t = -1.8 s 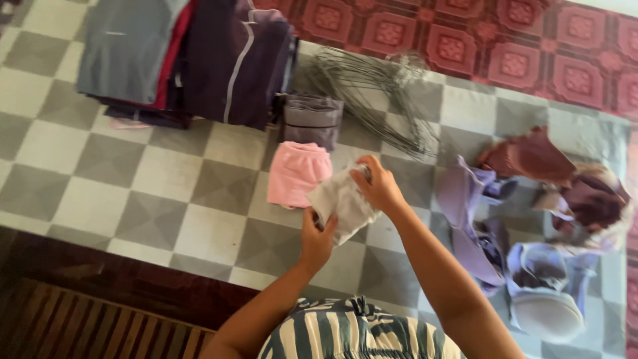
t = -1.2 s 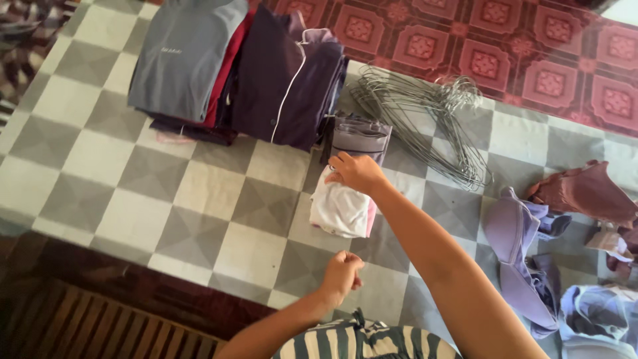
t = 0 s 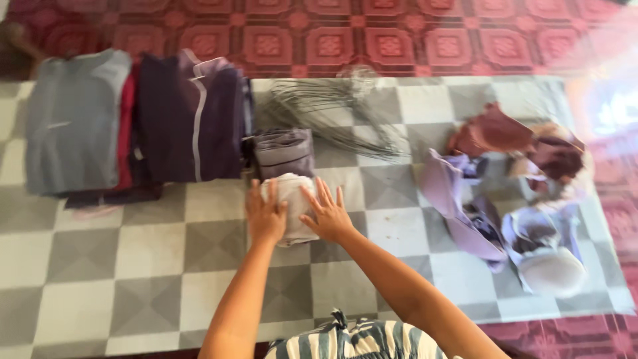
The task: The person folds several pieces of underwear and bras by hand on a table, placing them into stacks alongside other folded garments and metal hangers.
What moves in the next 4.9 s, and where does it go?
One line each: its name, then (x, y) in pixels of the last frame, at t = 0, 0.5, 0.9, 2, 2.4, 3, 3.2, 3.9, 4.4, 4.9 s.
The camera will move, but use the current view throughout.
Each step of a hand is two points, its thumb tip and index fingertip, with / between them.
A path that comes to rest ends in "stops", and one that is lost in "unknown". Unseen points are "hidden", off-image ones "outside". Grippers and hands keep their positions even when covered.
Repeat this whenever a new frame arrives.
white folded underwear: (293, 207) (306, 209) stops
purple bra: (461, 207) (453, 191) (425, 207) (479, 198) (466, 230) (476, 248) (462, 250) (444, 246) (426, 232) (430, 231)
left hand: (286, 202)/(272, 179) (386, 211)/(384, 206) (404, 213)/(410, 210) (403, 253)/(406, 216) (455, 238)/(464, 185) (448, 252)/(439, 204) (454, 242)/(436, 208) (409, 211)/(411, 205) (403, 200)/(409, 203) (392, 202)/(417, 209)
right hand: (301, 218)/(305, 187) (439, 205)/(452, 191) (435, 224)/(432, 192) (494, 183)/(492, 167) (460, 211)/(461, 197) (482, 208)/(492, 191) (468, 213)/(475, 199) (445, 238)/(432, 215) (446, 205)/(433, 211) (447, 195)/(444, 193)

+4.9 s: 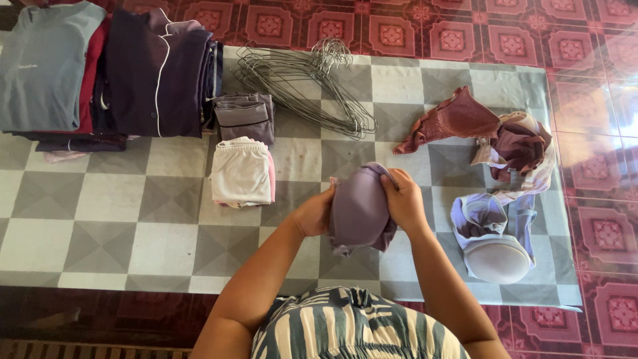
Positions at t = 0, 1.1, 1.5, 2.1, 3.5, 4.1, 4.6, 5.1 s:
purple bra: (360, 207) (355, 209) (361, 202) (351, 190) (340, 181) (311, 161) stops
left hand: (332, 178)/(360, 189) (338, 194)/(348, 188) (337, 191)/(348, 193) (325, 188)/(331, 180) (312, 185)/(326, 180) (313, 176)/(284, 145) (317, 188)/(321, 167) (316, 191)/(320, 168)
right hand: (383, 175)/(383, 174) (375, 174)/(379, 184) (389, 167)/(394, 169) (394, 202)/(382, 192) (365, 201)/(350, 190) (327, 169)/(322, 162) (337, 179)/(345, 167) (416, 164)/(447, 149)

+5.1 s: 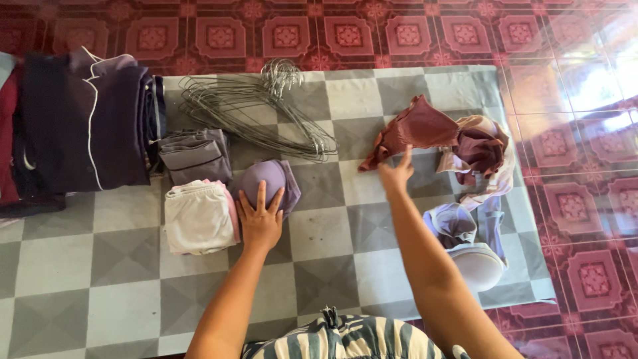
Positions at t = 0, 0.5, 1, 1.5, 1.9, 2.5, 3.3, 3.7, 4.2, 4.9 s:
rust-red lace bra: (429, 131) (375, 169) (345, 218) (339, 242) (332, 242) (329, 260) (323, 242) (322, 249) (312, 224) (314, 237)
pale peach bra: (495, 176) (466, 154) (425, 158) stops
left hand: (281, 212)/(282, 188) (340, 198)/(344, 176) (336, 207)/(330, 197) (335, 225)/(339, 217) (332, 238)/(331, 231) (316, 257)/(326, 222) (313, 242)/(315, 203) (308, 221)/(319, 218) (301, 224)/(310, 215) (295, 224)/(311, 207)
right hand: (381, 164)/(409, 144) (355, 201)/(354, 189) (340, 249)/(332, 242) (344, 232)/(368, 220) (343, 243)/(341, 218) (352, 230)/(347, 211) (359, 200)/(342, 197) (349, 197)/(336, 200) (360, 198)/(341, 206) (350, 215)/(336, 205)

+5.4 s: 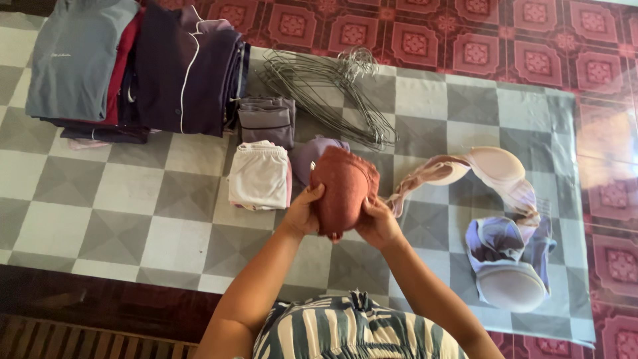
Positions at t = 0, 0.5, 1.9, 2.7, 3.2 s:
rust-red lace bra: (343, 189) (326, 154) (326, 166) stops
pale peach bra: (484, 168) (484, 168) (484, 168) (482, 178) (423, 194)
left hand: (322, 183)/(334, 178) (321, 158)/(312, 137) (339, 175)/(335, 155) (374, 188)/(375, 170) (367, 183)/(383, 182)
right hand: (367, 197)/(354, 182) (340, 180)/(339, 170) (334, 196)/(335, 205) (430, 194)/(434, 179) (442, 194)/(443, 180)

